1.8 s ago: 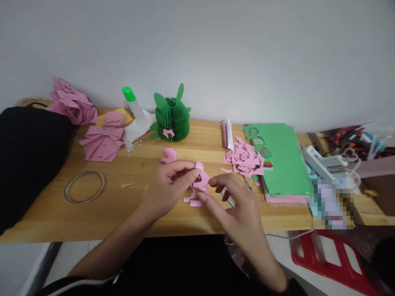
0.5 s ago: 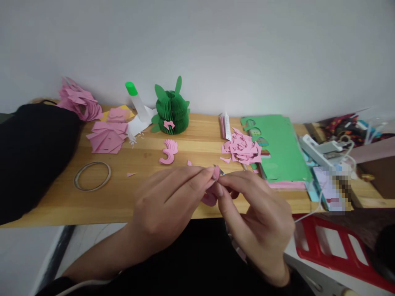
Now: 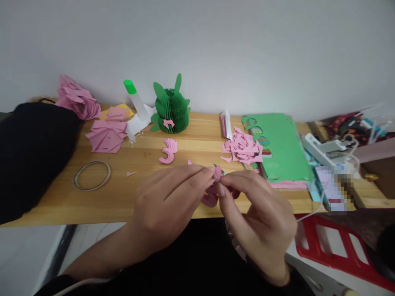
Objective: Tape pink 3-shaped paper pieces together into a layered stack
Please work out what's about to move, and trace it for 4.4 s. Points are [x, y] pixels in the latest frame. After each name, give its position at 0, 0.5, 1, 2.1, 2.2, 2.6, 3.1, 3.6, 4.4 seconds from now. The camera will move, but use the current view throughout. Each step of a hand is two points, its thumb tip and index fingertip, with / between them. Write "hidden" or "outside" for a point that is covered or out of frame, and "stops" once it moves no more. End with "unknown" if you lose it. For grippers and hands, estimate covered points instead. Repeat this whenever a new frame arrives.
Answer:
layered stack of pink 3-shaped paper pieces: [213, 187] [212, 180] [196, 158] [212, 159] [214, 161] [212, 158] [221, 149] [230, 149] [232, 150]
left hand: [207, 179]/[222, 176] [206, 166]/[214, 166] [128, 132]/[130, 135] [214, 150]/[217, 148] [216, 155]/[219, 151] [207, 152]/[209, 145] [213, 154]/[219, 154] [221, 156]/[229, 156] [218, 156]/[226, 156]
right hand: [221, 189]/[216, 187] [219, 178]/[214, 177] [204, 147]/[201, 149] [219, 150]/[217, 148] [219, 151]/[220, 148] [214, 162]/[214, 163] [222, 162]/[218, 160] [230, 167]/[225, 159] [230, 169]/[226, 160]

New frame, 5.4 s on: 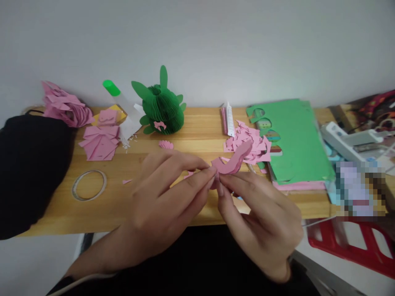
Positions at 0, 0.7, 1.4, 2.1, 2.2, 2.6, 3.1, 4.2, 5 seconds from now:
layered stack of pink 3-shaped paper pieces: [223, 168] [215, 164] [218, 161] [211, 165] [208, 166] [194, 163] [190, 164] [242, 183] [256, 204]
left hand: [209, 176]/[217, 177] [202, 178]/[206, 174] [202, 182]/[206, 177] [198, 171]/[201, 177] [180, 166]/[182, 171] [122, 140]/[123, 143] [138, 140]/[139, 149] [197, 189]/[199, 190] [201, 190]/[207, 187]
right hand: [224, 190]/[212, 183] [217, 185]/[207, 182] [216, 180]/[210, 173] [216, 182]/[210, 179] [214, 178]/[209, 177] [201, 167]/[197, 170] [195, 167]/[193, 169] [209, 193]/[205, 196] [217, 198]/[211, 197]

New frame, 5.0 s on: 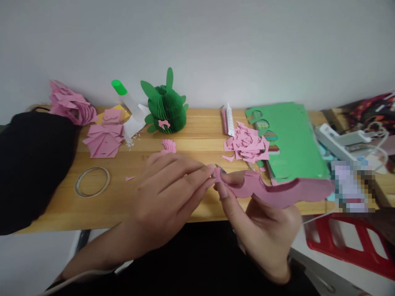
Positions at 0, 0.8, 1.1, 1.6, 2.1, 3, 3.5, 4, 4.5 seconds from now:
layered stack of pink 3-shaped paper pieces: [259, 187] [260, 188] [239, 165] [209, 174] [201, 180] [163, 180] [172, 172] [189, 174] [196, 158]
single pink 3-shaped paper piece: [190, 176] [190, 176] [190, 176] [190, 176] [190, 176] [191, 178] [198, 173] [202, 166] [219, 151]
left hand: [208, 178]/[214, 175] [204, 177]/[213, 173] [174, 160]/[180, 159] [124, 145]/[128, 148] [155, 157]/[160, 158] [163, 179]/[166, 176] [173, 172]/[178, 166] [195, 172]/[200, 172] [193, 170]/[203, 153]
right hand: [222, 186]/[218, 182] [222, 189]/[221, 184] [213, 175]/[209, 178] [202, 183]/[206, 191] [197, 193]/[197, 201] [190, 167]/[191, 165] [198, 160]/[202, 156] [207, 155]/[208, 159] [219, 165]/[222, 166]

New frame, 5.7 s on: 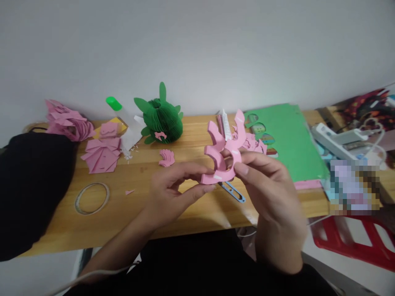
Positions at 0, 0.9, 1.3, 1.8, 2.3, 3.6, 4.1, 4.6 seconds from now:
single pink 3-shaped paper piece: [233, 149] [231, 155] [233, 157] [233, 157] [232, 158] [232, 156] [226, 153] [221, 155]
left hand: [215, 187]/[213, 174] [224, 199]/[224, 184] [224, 202]/[224, 187] [223, 204]/[228, 184] [221, 202]/[226, 188] [212, 191]/[221, 180] [207, 186]/[214, 172] [204, 177]/[211, 174]
right hand: [233, 166]/[237, 163] [231, 175]/[235, 172] [232, 177]/[236, 174] [231, 177]/[233, 174] [230, 177]/[232, 174] [226, 179]/[226, 175] [221, 179]/[219, 174] [219, 177]/[217, 177]

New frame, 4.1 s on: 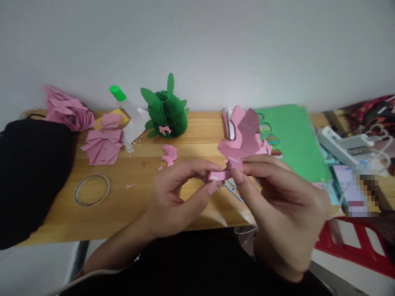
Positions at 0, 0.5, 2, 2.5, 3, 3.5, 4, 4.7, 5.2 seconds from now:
layered stack of pink 3-shaped paper pieces: [230, 149] [226, 152] [229, 169] [230, 171] [232, 202] hidden hidden hidden hidden
single pink 3-shaped paper piece: [239, 152] [232, 154] [232, 170] [233, 171] [236, 203] hidden hidden hidden hidden
left hand: [217, 184]/[226, 171] [214, 175]/[222, 173] [222, 177]/[231, 165] [225, 176]/[233, 173] unknown
right hand: [232, 178]/[232, 173] [230, 176]/[229, 177] [233, 179]/[240, 181] [235, 177]/[241, 181] [238, 207]/[250, 213] unknown

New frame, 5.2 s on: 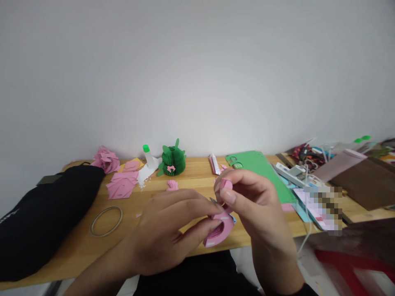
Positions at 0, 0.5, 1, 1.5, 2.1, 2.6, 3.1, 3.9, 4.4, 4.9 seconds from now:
layered stack of pink 3-shaped paper pieces: [224, 216] [212, 201] [197, 180] [196, 170] [194, 165] [195, 162] [199, 161] [198, 168] [197, 197] [193, 197]
left hand: [215, 218]/[229, 218] [205, 189]/[205, 182] [194, 164]/[197, 169] [198, 163]/[196, 164] [193, 152]/[188, 157] [192, 153]/[190, 157] [199, 160]/[197, 159] [197, 171]/[198, 167] [195, 199]/[195, 195] [194, 214]/[192, 208]
right hand: [216, 190]/[222, 192] [200, 187]/[208, 188] [194, 177]/[198, 178] [195, 168]/[195, 174] [192, 171]/[195, 180] [197, 170]/[201, 182] [199, 170]/[199, 171] [205, 173]/[202, 178] [201, 196]/[201, 197] [196, 199]/[196, 195]

